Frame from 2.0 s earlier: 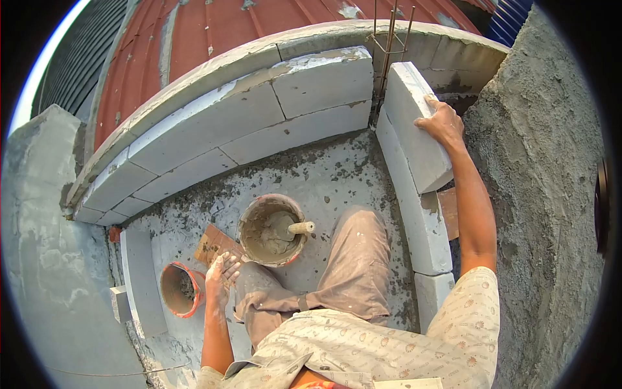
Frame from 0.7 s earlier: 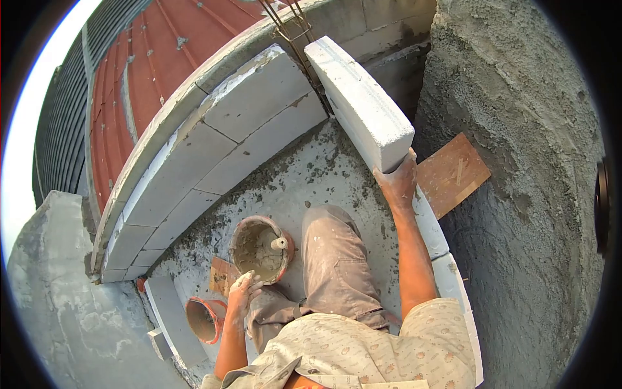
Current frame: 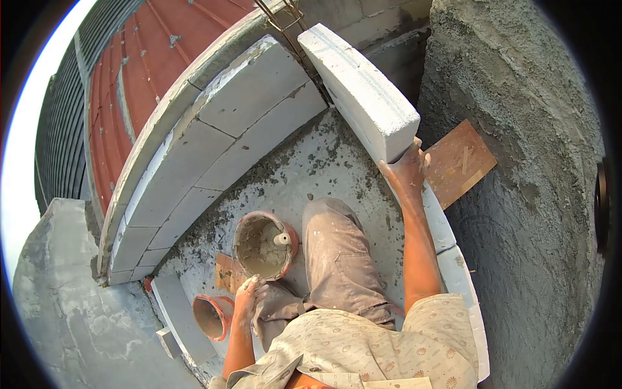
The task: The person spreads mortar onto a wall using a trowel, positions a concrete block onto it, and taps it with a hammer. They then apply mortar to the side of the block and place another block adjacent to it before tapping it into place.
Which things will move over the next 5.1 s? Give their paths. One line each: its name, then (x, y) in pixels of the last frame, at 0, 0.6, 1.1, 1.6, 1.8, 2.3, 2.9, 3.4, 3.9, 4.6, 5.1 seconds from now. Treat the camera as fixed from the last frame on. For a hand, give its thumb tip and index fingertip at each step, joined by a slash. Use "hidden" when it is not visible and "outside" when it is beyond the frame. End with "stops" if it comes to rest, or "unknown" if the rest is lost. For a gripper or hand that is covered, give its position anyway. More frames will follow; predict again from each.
white concrete block: (360, 92) (360, 94) (362, 117) (362, 117) (362, 117) (357, 87) (368, 94) (364, 91) (356, 83) (360, 90) (360, 90)
claw hammer: hidden (396, 313) (396, 313) (387, 298) (387, 291) (416, 96) (377, 34) (359, 29) (338, 24) (310, 214) hidden
left hand: (254, 279)/(258, 276) (257, 278)/(260, 276) (249, 293)/(254, 292) (229, 276)/(231, 270) (256, 237)/(258, 226) (417, 131)/(350, 86) (411, 132)/(352, 91) (415, 132)/(354, 87) (411, 125)/(349, 83) (224, 283)/(223, 281) (247, 258)/(255, 253)
right hand: (383, 161)/(409, 138) (383, 160)/(409, 140) (379, 212)/(393, 195) (388, 301)/(394, 292) (385, 276)/(391, 276) (426, 122)/(426, 98) (383, 47)/(364, 22) (376, 51)/(363, 31) (360, 39)/(344, 21) (308, 214)/(313, 203) (281, 256)/(284, 247)

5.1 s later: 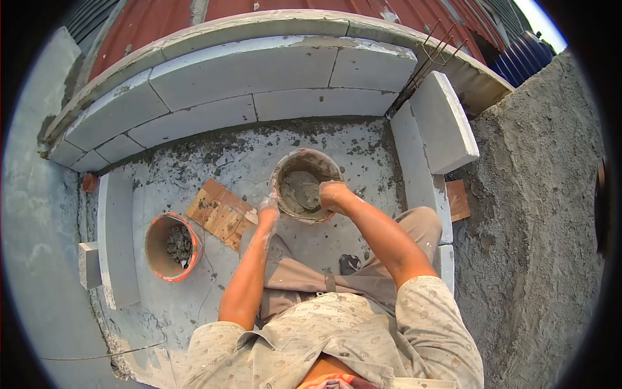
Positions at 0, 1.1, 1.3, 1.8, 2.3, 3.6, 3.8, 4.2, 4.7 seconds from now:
wooden-handled trowel: (313, 194) (339, 211) (344, 208) (428, 206) (412, 177) (439, 161) (420, 168) (449, 184) (349, 199)
mortar-coated bucket: (306, 185) (326, 195) (306, 185) (300, 191) stops
left hand: (272, 192)/(277, 192) (296, 191)/(298, 191) (273, 189)/(281, 190) (228, 233)/(224, 230) (224, 248)/(223, 247) (245, 249)/(245, 252) (243, 248)/(243, 252) (245, 251)/(244, 254) (213, 282)/(218, 282)
right hand: (325, 202)/(326, 196) (347, 242)/(354, 235) (341, 240)/(347, 239) (408, 215)/(410, 213) (388, 181)/(398, 188) (418, 155)/(422, 163) (399, 177)/(408, 179) (438, 165)/(431, 166) (338, 197)/(338, 203)

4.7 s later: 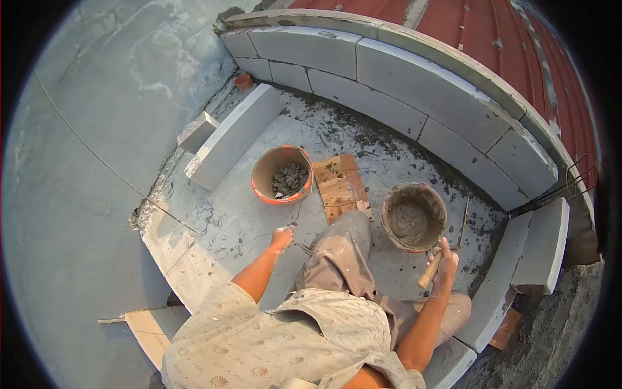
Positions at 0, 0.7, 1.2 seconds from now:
white concrete block: (233, 135) (238, 135) (249, 136)
wooden-handled trowel: (450, 248) (422, 237) (425, 237)
left hand: (292, 226)/(294, 230) (201, 172)/(182, 159) (216, 186)/(201, 170)
right hand: (445, 239)/(440, 244) (455, 268)/(449, 273) (448, 272)/(445, 276)

